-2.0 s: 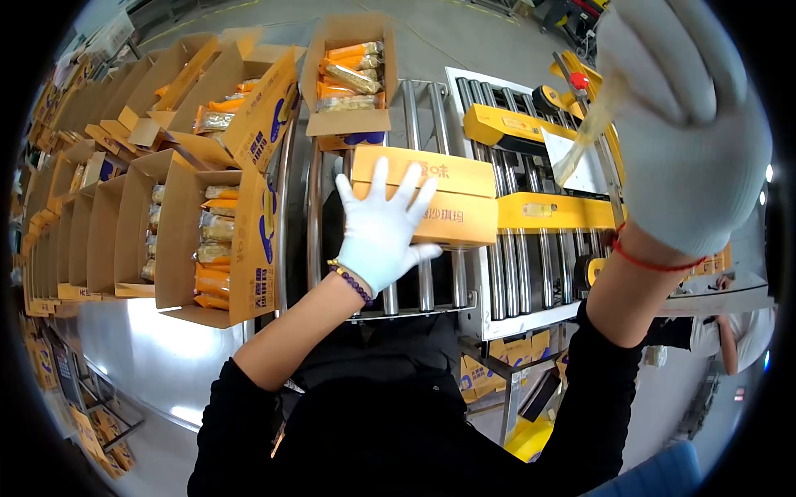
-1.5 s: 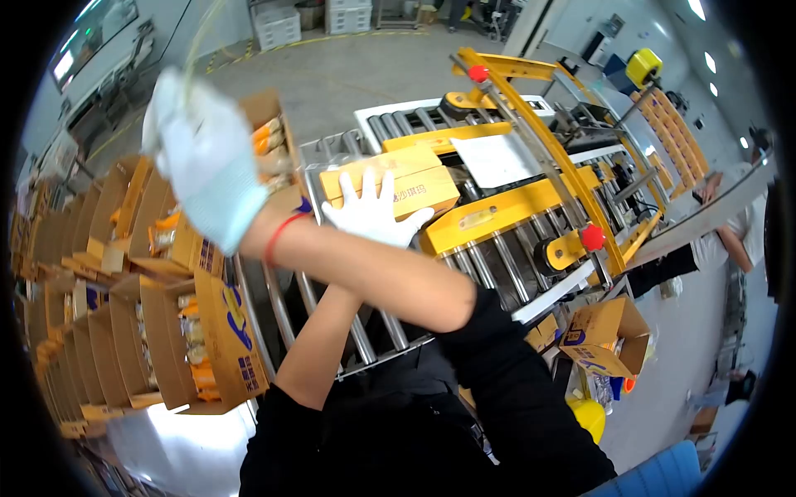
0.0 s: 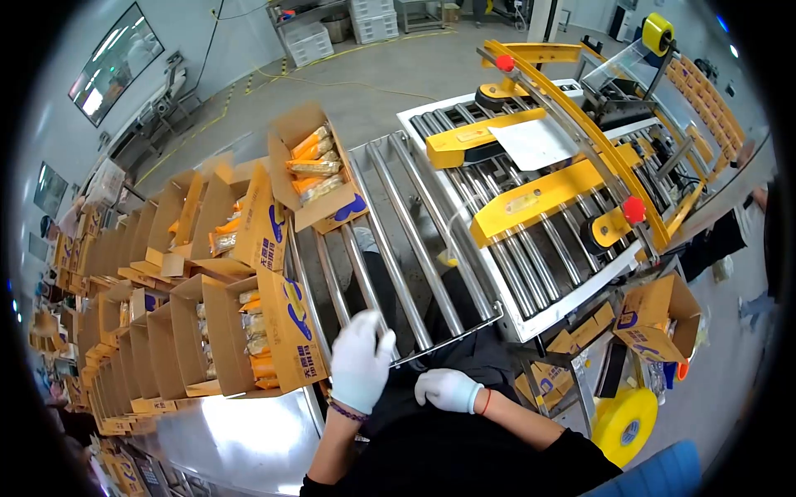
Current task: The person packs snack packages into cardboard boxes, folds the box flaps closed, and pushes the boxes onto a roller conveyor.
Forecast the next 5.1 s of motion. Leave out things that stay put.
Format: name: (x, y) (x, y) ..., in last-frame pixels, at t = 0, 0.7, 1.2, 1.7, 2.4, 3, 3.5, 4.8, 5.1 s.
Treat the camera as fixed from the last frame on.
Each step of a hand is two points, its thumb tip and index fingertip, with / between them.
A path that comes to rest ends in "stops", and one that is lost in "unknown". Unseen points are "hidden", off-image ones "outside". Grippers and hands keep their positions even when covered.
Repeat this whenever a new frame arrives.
yellow cardboard snack box: (316, 170) (360, 181) (366, 218) (361, 219) (342, 222) (339, 210) (333, 212) (334, 189) (335, 190)
orange and clear snack packet: hidden hidden hidden hidden (332, 210) (332, 210) (341, 216) (355, 233) (356, 235)
left hand: (388, 334)/(377, 315) (365, 202)/(355, 186) (292, 229)/(283, 212) (355, 281)/(360, 279) (324, 302)/(321, 291) (327, 226)/(314, 209) (321, 248)/(311, 224) (341, 257)/(329, 233) (347, 237)/(336, 213)
right hand: (425, 391)/(424, 399) (452, 312)/(454, 268) (388, 291)/(418, 224) (342, 275)/(347, 246) (417, 265)/(392, 254) (442, 211)/(404, 224) (343, 214)/(364, 214) (349, 266)/(345, 244) (352, 219)/(348, 222)

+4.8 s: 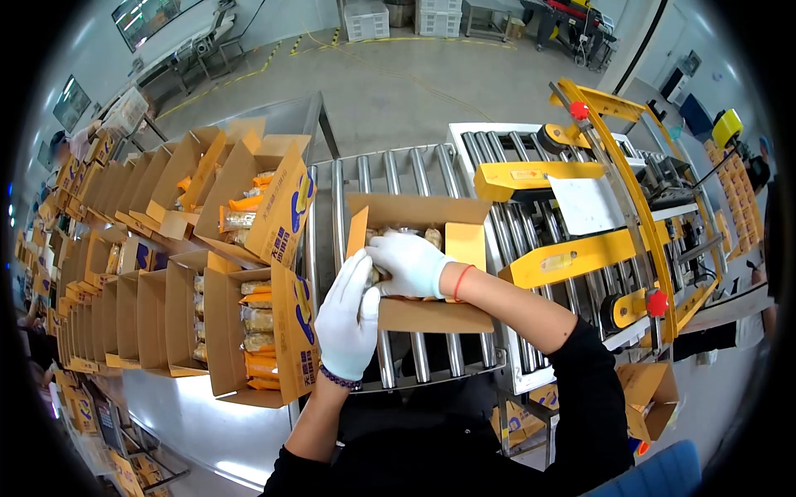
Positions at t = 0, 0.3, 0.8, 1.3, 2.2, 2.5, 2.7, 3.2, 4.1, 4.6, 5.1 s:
yellow cardboard snack box: (418, 261) (416, 263) (433, 241) (412, 255) (511, 300) (511, 300) (511, 300) hidden hidden hidden hidden
yellow cardboard snack box: (259, 333) (259, 333) (259, 333) (259, 333) (259, 333) (259, 333) (259, 333) (259, 333) (362, 356) (356, 312) (348, 309)
left hand: (372, 288)/(364, 258) (385, 270)/(379, 239) (422, 221)/(411, 209) (398, 226)/(386, 219) (406, 202)/(421, 212) (398, 204)/(408, 215) (403, 209)/(412, 220) (436, 272)/(434, 274) (337, 318)/(339, 314) (327, 305)/(286, 278) (344, 314)/(322, 274)
right hand: (371, 288)/(372, 263) (393, 248)/(385, 246) (478, 284)/(480, 251) (455, 298)/(460, 232) (371, 423)/(381, 409) (406, 407)/(403, 408) (397, 378)/(399, 379) (384, 429)/(391, 431) (395, 420)/(392, 366) (415, 329)/(415, 312) (395, 328)/(372, 285)

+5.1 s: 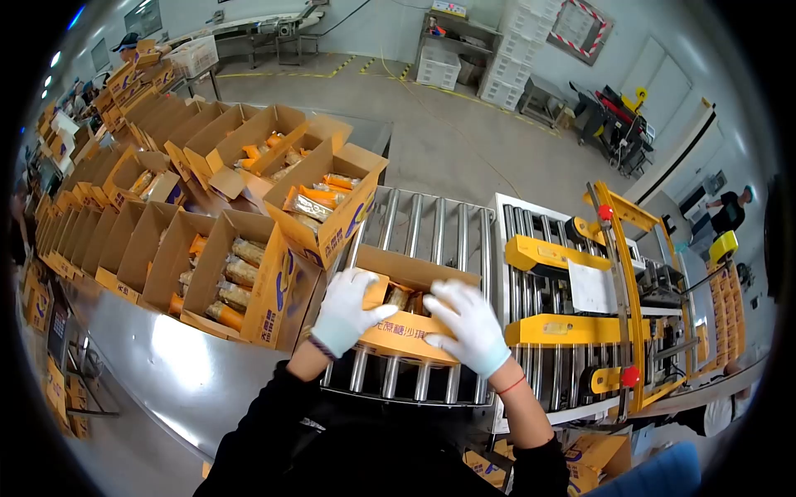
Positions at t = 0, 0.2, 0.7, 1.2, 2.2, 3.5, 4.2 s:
yellow cardboard snack box: (408, 311) (400, 312) (535, 282) (569, 293) hidden hidden hidden
yellow cardboard snack box: (323, 199) (323, 199) (323, 199) (386, 266) (513, 281) hidden hidden
yellow cardboard snack box: (239, 280) (239, 280) (239, 280) (239, 280) (239, 280) (355, 284) (519, 271)
left hand: (387, 318)/(376, 280) (364, 295)/(355, 282) (461, 295)/(456, 270) (342, 296)/(335, 290) (451, 307)/(448, 284) (305, 272)/(289, 255) (480, 288)/(473, 282)
right hand: (431, 340)/(430, 298) (413, 354)/(438, 294) (475, 288)/(503, 254) (415, 308)/(452, 263) (474, 283)/(494, 246) (371, 332)/(384, 281) (469, 287)/(491, 249)

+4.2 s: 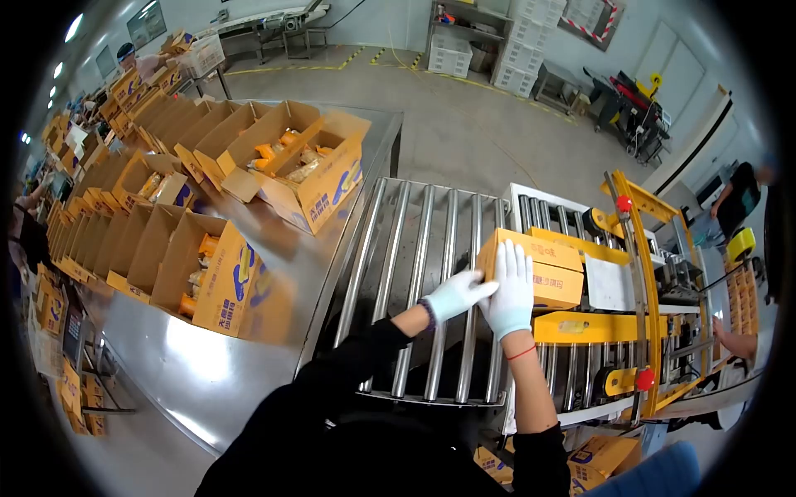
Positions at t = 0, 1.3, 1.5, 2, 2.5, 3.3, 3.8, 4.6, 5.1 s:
yellow cardboard snack box: (313, 171) (398, 288) (444, 278) (569, 281) (591, 293) hidden hidden hidden hidden
yellow cardboard snack box: (271, 147) (271, 147) (271, 147) (333, 166) (404, 270) (491, 273) (586, 320) hidden hidden
yellow cardboard snack box: (231, 137) (231, 137) (231, 137) (231, 137) (231, 137) (231, 137) (334, 177) (417, 269) (409, 266)
left hand: (493, 285)/(486, 278) (379, 272)/(352, 235) (418, 255)/(404, 236) (354, 179)/(341, 167) (342, 246)/(337, 231) (452, 253)/(438, 236) (335, 205)/(328, 190) (350, 274)/(350, 248) (386, 231)/(366, 212)
right hand: (481, 284)/(504, 244) (422, 309)/(436, 259) (462, 325)/(478, 271) (520, 278)/(518, 259) (441, 333)/(460, 287) (474, 304)/(494, 251) (466, 456)/(452, 389) (431, 330)/(442, 284) (433, 291)/(466, 238)

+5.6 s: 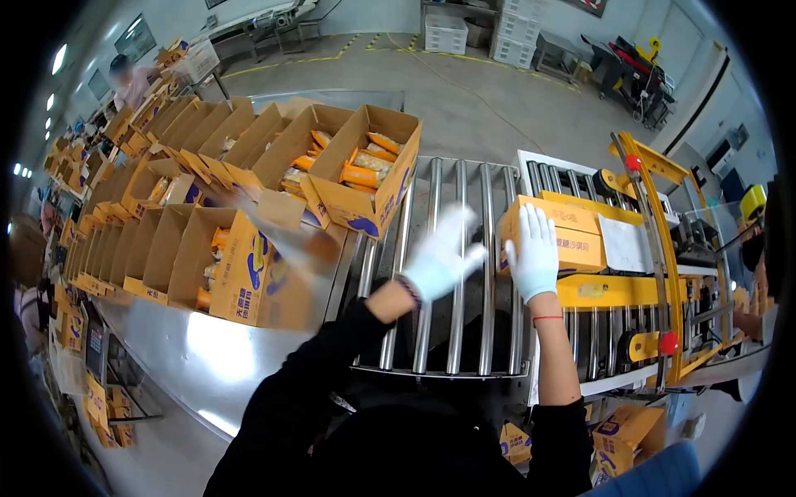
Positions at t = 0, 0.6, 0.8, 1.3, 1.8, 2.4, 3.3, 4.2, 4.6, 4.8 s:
yellow cardboard snack box: (553, 236) (616, 250) (616, 250) hidden hidden hidden hidden hidden hidden hidden
yellow cardboard snack box: (368, 168) (438, 226) (449, 229) (459, 227) (584, 240) (619, 251) hidden hidden hidden hidden
yellow cardboard snack box: (305, 155) (305, 155) (305, 155) (305, 155) (341, 167) (447, 224) (542, 244) (600, 258) hidden hidden
yellow cardboard snack box: (221, 263) (221, 263) (221, 263) (221, 263) (221, 263) (221, 263) (221, 263) (406, 280) (407, 286) (447, 255)
left hand: (481, 250)/(467, 212) (381, 184)/(387, 173) (415, 233)/(422, 212) (432, 192)/(428, 189) (349, 185)/(339, 176) (408, 233)/(395, 210) (429, 288)/(427, 258) (383, 274)/(370, 263) (371, 252)/(368, 236) (416, 221)/(409, 214)
right hand: (513, 244)/(526, 207) (463, 290)/(473, 246) (465, 258)/(462, 237) (476, 271)/(498, 215) (529, 246)/(525, 220) (452, 279)/(454, 249) (508, 249)/(532, 212) (425, 336)/(421, 313) (421, 340)/(436, 285) (475, 305)/(489, 248)

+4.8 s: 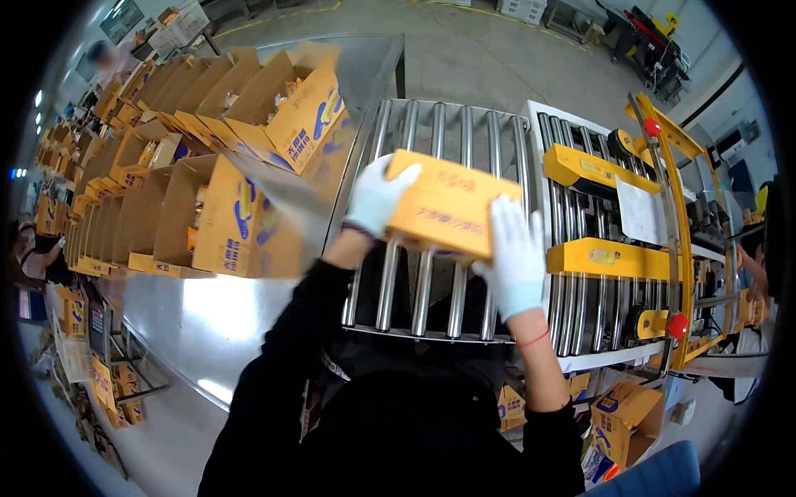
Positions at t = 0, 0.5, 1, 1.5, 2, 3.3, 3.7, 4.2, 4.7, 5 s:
yellow cardboard snack box: (450, 207) (514, 189) (567, 197) (605, 219) hidden hidden hidden hidden hidden hidden
yellow cardboard snack box: (209, 220) (221, 219) (313, 226) (385, 227) (453, 227) (636, 223) hidden hidden hidden hidden
yellow cardboard snack box: (290, 109) (290, 109) (290, 109) (290, 109) (290, 109) (474, 188) (465, 192) (562, 196) (631, 227) (631, 227)
yellow cardboard snack box: (231, 97) (231, 97) (231, 97) (231, 97) (231, 97) (231, 97) (231, 97) (231, 97) (346, 133) (411, 195)
left hand: (416, 169)/(408, 161) (271, 215)/(254, 187) (264, 200)/(248, 178) (362, 224)/(351, 210) (394, 211)/(393, 197) (421, 154)/(410, 150) (434, 134)/(412, 117) (495, 199)/(493, 198) (337, 170)/(327, 175) (345, 248)/(333, 231)
right hand: (479, 264)/(497, 202) (489, 204)/(505, 153) (565, 222)/(570, 182) (435, 263)/(435, 227) (492, 273)/(505, 211) (469, 250)/(471, 225) (481, 211)/(518, 154) (499, 213)/(536, 163) (481, 240)/(496, 201) (436, 259)/(430, 217)

